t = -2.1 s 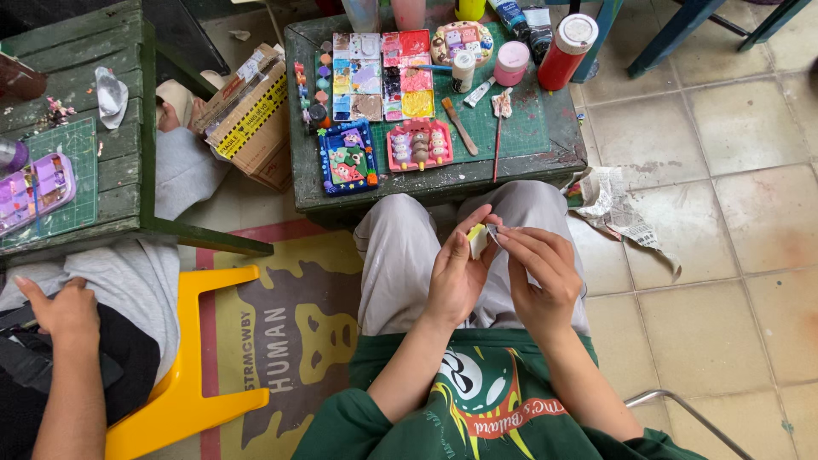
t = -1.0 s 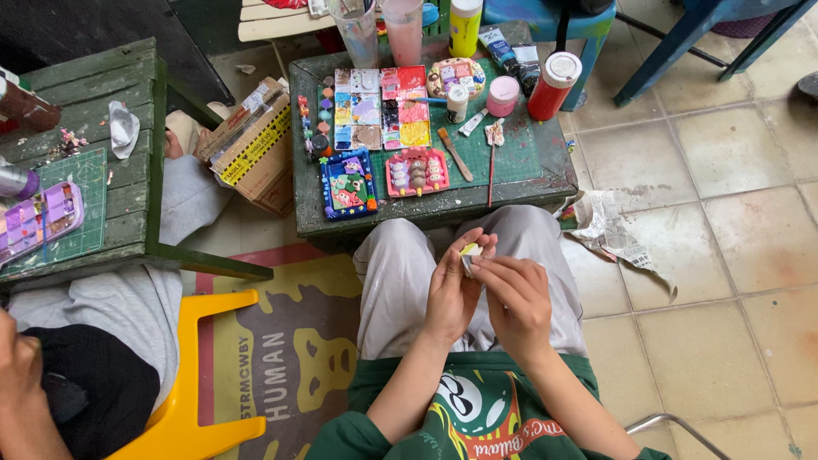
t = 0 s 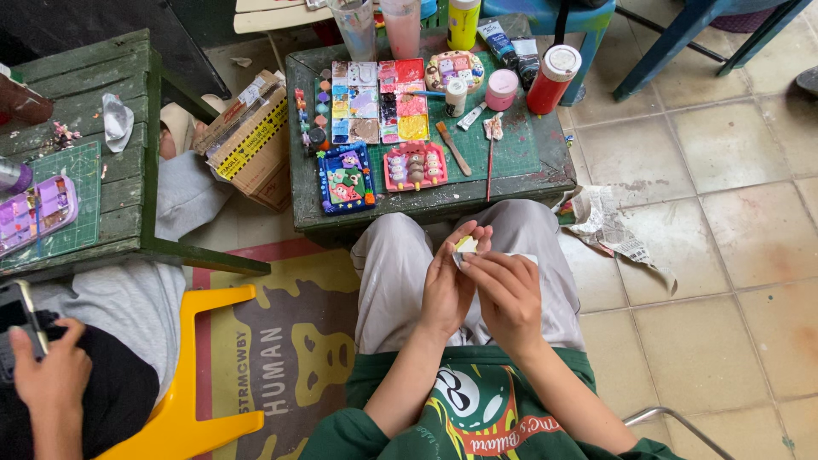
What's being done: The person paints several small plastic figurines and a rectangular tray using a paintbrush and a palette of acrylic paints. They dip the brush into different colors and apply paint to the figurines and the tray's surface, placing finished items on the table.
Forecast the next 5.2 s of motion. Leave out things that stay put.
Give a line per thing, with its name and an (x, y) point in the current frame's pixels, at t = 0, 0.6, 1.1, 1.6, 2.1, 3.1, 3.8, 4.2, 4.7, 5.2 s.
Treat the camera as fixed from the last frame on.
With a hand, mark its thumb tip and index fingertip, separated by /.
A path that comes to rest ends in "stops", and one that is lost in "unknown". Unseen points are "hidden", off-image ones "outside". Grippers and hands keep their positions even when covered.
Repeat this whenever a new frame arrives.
yellow figurine with a white back: (465, 247) (467, 248) (466, 249) (469, 248) (467, 247) (461, 246) (456, 244) (451, 244) (456, 245) (448, 246)
round grey and white sandpaper disc: (496, 258) (490, 240) (485, 248) (485, 244) (483, 245) (505, 250) (497, 258) (492, 258) (469, 253) (491, 259)
left hand: (449, 246)/(474, 227) (450, 243)/(469, 220) (455, 237)/(471, 226) (461, 238)/(470, 225) (458, 237)/(468, 225) (446, 235)/(464, 227) (438, 232)/(457, 224) (436, 233)/(454, 224) stops
right hand: (478, 273)/(468, 262) (501, 254)/(494, 241) (497, 267)/(483, 252) (501, 262)/(488, 245) (495, 264)/(483, 249) (486, 278)/(471, 259) (479, 284)/(462, 269) (478, 287)/(458, 270) (484, 277)/(467, 258) (472, 289)/(455, 271)

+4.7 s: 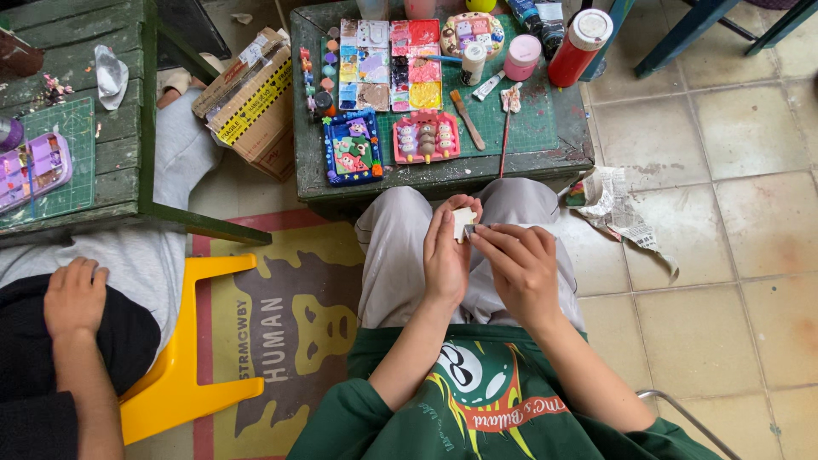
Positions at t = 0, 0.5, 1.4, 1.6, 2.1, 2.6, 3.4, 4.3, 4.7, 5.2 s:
yellow figurine with a white back: (463, 222) (455, 223) (459, 221) (455, 222) (458, 223) (455, 227) (453, 225) (466, 225) (457, 242) (448, 262)
round grey and white sandpaper disc: (477, 231) (499, 238) (475, 223) (469, 232) (472, 223) (481, 225) (497, 231) (466, 243) (558, 251) (576, 245)
left hand: (443, 214)/(463, 202) (438, 213)/(458, 202) (443, 211)/(460, 197) (438, 211)/(454, 199) (441, 213)/(458, 200) (438, 214)/(454, 202) (439, 214)/(455, 207) (434, 211)/(442, 198) (461, 235)/(481, 228) (423, 223)/(435, 213)
right hand: (491, 256)/(474, 236) (477, 268)/(462, 249) (486, 249)/(473, 229) (483, 252)/(468, 234) (483, 246)/(471, 227) (490, 247)/(478, 229) (481, 258)/(466, 239) (479, 257)/(470, 242) (557, 242)/(565, 226) (581, 237)/(591, 221)

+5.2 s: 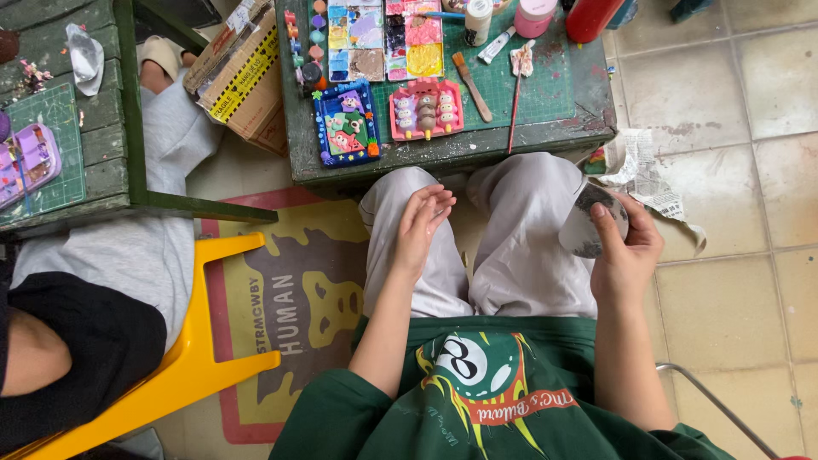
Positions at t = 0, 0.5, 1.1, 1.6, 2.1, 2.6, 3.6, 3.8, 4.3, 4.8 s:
yellow figurine with a white back: (455, 239) (447, 256) hidden hidden hidden hidden hidden hidden hidden hidden
purple figurine: (350, 102) (350, 102) (350, 102) (350, 102) (351, 103) (340, 100) (426, 149) (433, 160) (440, 182) (456, 182)
round grey and white sandpaper disc: (592, 221) (588, 225) (555, 205) (543, 205) (538, 206) (526, 204) (506, 203) (505, 203) (510, 202) (482, 194)
left hand: (428, 199)/(440, 188) (433, 207)/(441, 197) (356, 152)/(349, 140) (371, 117)/(352, 107) (373, 107)/(360, 104) (358, 99)/(348, 85) (450, 161)/(465, 137) (450, 174)/(469, 158) (432, 168)/(467, 166) (443, 172)/(482, 173)
right hand: (597, 212)/(609, 195) (593, 216)/(605, 199) (581, 190)/(583, 174) (563, 190)/(564, 171) (556, 191)/(557, 172) (540, 192)/(540, 172) (513, 193)/(514, 172) (511, 191)/(510, 171) (501, 209)/(498, 191) (483, 227)/(463, 206)

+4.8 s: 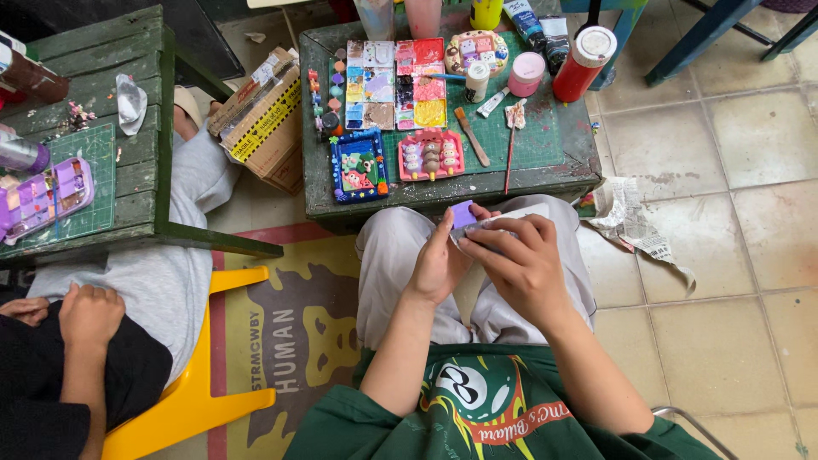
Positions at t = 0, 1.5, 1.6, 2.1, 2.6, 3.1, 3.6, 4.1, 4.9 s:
round grey and white sandpaper disc: (483, 230) (509, 237) (515, 234) (504, 229) (500, 220) (513, 225) (506, 230) (516, 221) (510, 229)
left hand: (446, 210)/(482, 212) (465, 215)/(480, 191) (469, 220)/(477, 194) (459, 217)/(487, 200) (459, 216)/(487, 199) (451, 213)/(482, 197) (453, 210)/(486, 197) (447, 209)/(480, 195) (446, 208)/(475, 196)
right hand: (484, 261)/(466, 241) (517, 248)/(510, 233) (523, 244)/(520, 229) (505, 240)/(497, 219) (494, 242)/(487, 222) (484, 246)/(475, 230) (488, 256)/(470, 241) (495, 252)/(479, 235) (512, 249)/(502, 233)

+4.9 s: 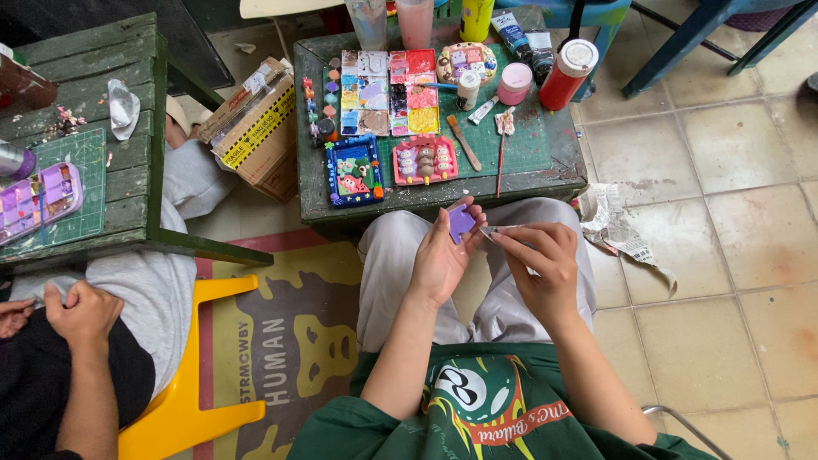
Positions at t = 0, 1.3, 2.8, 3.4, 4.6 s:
round grey and white sandpaper disc: (504, 231) (502, 233) (511, 215) (489, 227) (518, 239)
left hand: (440, 212)/(468, 201) (441, 216)/(459, 198) (446, 217)/(466, 198) (437, 215)/(457, 195) (487, 194)/(490, 170)
right hand: (506, 251)/(496, 235) (479, 260)/(467, 241) (486, 242)/(472, 219) (484, 254)/(470, 233) (531, 213)/(516, 203)

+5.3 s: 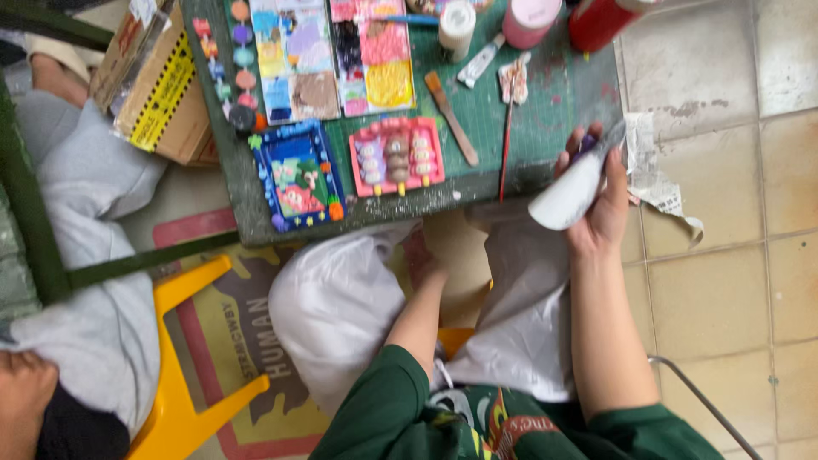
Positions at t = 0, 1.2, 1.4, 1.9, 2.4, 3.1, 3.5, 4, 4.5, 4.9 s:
yellow figurine with a white back: hidden (408, 205) (370, 173) (419, 138) (439, 144) (459, 136) (435, 155) (388, 157) (346, 158) (342, 146)
purple figurine: (587, 144) hidden hidden hidden hidden (481, 119) (455, 119) (451, 123) (395, 128) (343, 101)
round grey and white sandpaper disc: (574, 185) (552, 162) (548, 155) (546, 128) (541, 124) (517, 167) (542, 75) (523, 96) stops
left hand: (450, 258)/(445, 251) (391, 207)/(394, 190) (351, 185)/(354, 153) (403, 137)/(395, 99) (426, 128)/(442, 114) (483, 132)/(469, 101) (435, 120)/(470, 115) (437, 126)/(450, 118) (358, 144)/(355, 128) (358, 143)/(341, 128)
right hand: (620, 154)/(600, 127) (575, 116)/(564, 94) (571, 104)/(560, 82) (559, 71)/(564, 52) (559, 68)/(524, 64) (535, 105)/(515, 87) (516, 62)/(555, 14) (462, 152)/(466, 113) (404, 139)/(410, 110) (343, 114)/(345, 87)

